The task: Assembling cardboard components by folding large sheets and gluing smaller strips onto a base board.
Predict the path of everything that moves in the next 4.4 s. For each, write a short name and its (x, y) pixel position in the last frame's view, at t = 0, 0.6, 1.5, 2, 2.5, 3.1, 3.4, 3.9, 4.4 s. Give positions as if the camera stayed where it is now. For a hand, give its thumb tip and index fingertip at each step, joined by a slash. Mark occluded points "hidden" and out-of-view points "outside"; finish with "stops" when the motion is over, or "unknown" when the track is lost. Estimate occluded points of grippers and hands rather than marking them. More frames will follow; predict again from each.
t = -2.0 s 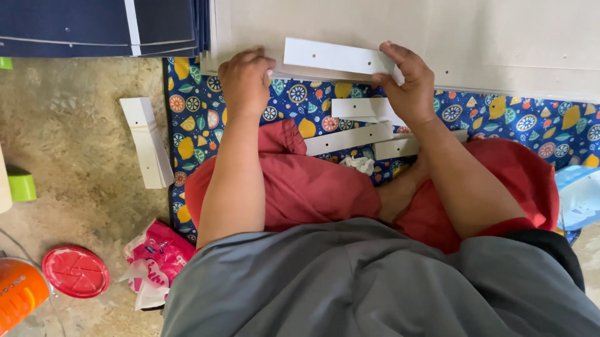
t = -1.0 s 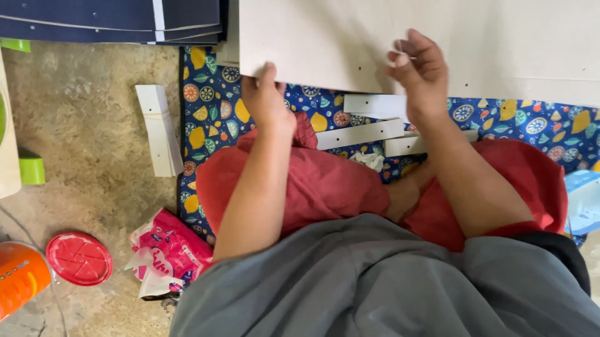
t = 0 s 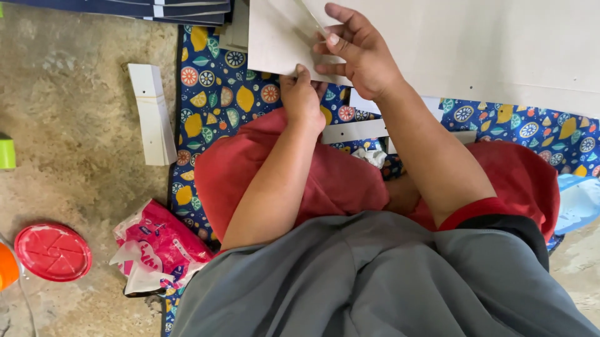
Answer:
white cardboard strip with two holes: (312, 17) (377, 10) (367, 17) (345, 24) (340, 69) stops
left hand: (301, 66)/(301, 58) (299, 67)/(299, 65) (337, 65)/(353, 71) (321, 74)/(319, 70) (293, 64)/(280, 72) (298, 68)/(282, 72) stops
right hand: (332, 40)/(332, 8) (384, 25)/(387, 6) (389, 44)/(389, 19) (383, 60)/(388, 28) (375, 83)/(375, 57) (373, 83)/(373, 60) stops

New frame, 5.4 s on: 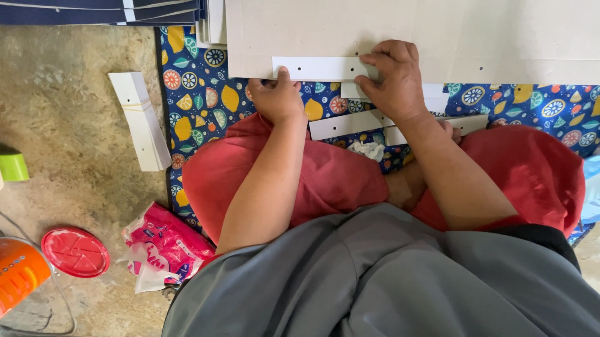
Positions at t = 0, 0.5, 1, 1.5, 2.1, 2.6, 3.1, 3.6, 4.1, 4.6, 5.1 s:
white cardboard strip with two holes: (326, 68) (322, 52) (318, 53) (316, 64) (309, 62) (311, 65) (314, 61) stops
large beige cardboard sheet: (424, 39) (425, 45) (444, 47) (446, 64) (438, 52) (434, 63) (442, 53) stops
left hand: (281, 69)/(266, 67) (281, 48)/(266, 42) (281, 48)/(267, 45) (282, 52)/(265, 49) (280, 52)/(264, 48) (273, 50)/(258, 40) (272, 45)/(257, 38) (276, 49)/(257, 35) (275, 52)/(255, 34) (275, 49)/(255, 36) (274, 47)/(218, 31)
right hand: (362, 79)/(362, 59) (361, 65)/(358, 49) (359, 68)/(352, 50) (352, 78)/(343, 54) (344, 68)/(325, 49) (386, 64)/(373, 48) (353, 83)/(357, 57) (355, 79)/(357, 61) stops

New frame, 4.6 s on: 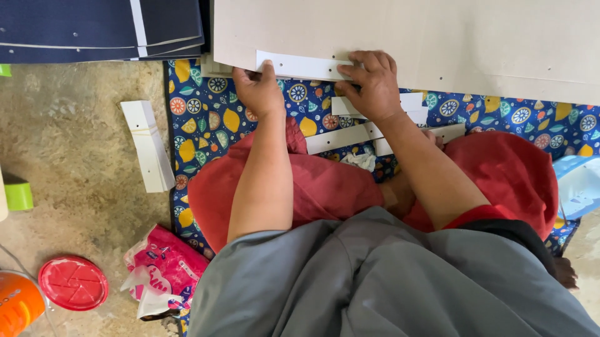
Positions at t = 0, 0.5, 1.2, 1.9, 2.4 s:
white cardboard strip with two holes: (306, 67) (305, 66) (307, 59) (336, 88) (336, 88)
large beige cardboard sheet: (412, 44) (415, 44) (433, 64) stops
left hand: (268, 65)/(249, 55) (267, 64)/(217, 51) (307, 82)/(302, 52) (322, 88)/(310, 60) (338, 151)/(339, 130)
right hand: (340, 85)/(341, 69) (340, 83)/(341, 67) (323, 78)/(318, 61) (480, 119)/(481, 103) (585, 210)/(592, 199)

